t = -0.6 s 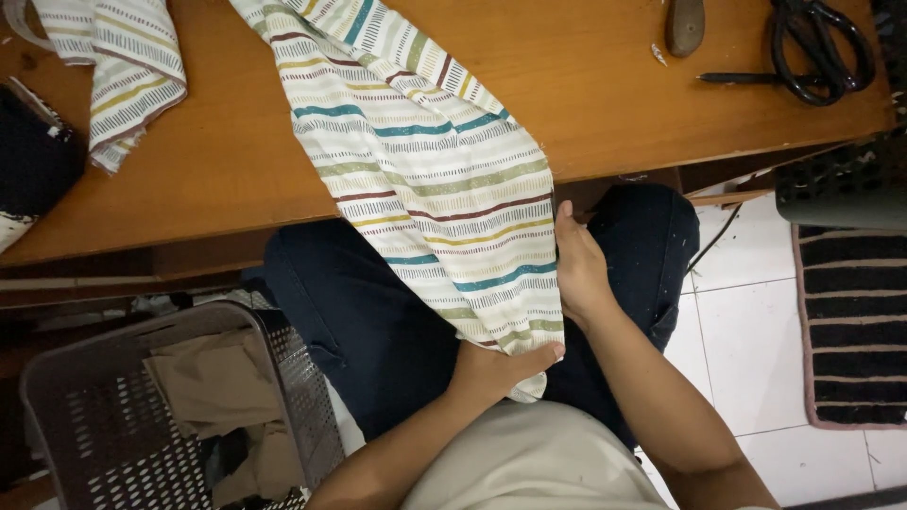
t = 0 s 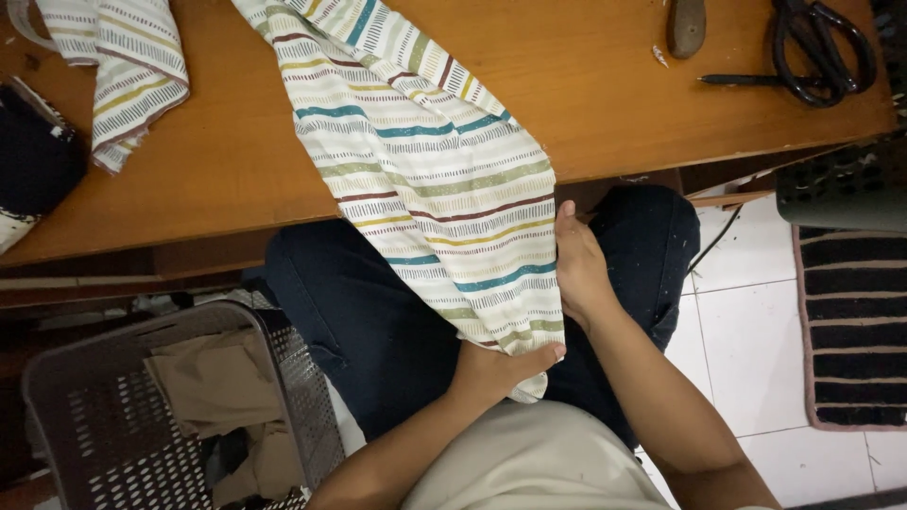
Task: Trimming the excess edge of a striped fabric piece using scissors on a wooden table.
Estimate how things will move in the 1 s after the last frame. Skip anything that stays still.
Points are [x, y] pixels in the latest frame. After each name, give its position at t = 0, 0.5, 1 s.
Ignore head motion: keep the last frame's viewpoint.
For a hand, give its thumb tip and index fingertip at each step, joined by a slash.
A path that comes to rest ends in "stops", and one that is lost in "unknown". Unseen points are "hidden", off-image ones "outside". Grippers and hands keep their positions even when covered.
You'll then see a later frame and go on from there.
small black thread snips: hidden [590, 207] [616, 201]
left hand: [544, 332]/[517, 281] [547, 324]/[492, 281] [505, 331]/[465, 270]
right hand: [570, 193]/[530, 245] [566, 194]/[549, 197] [585, 193]/[578, 206]

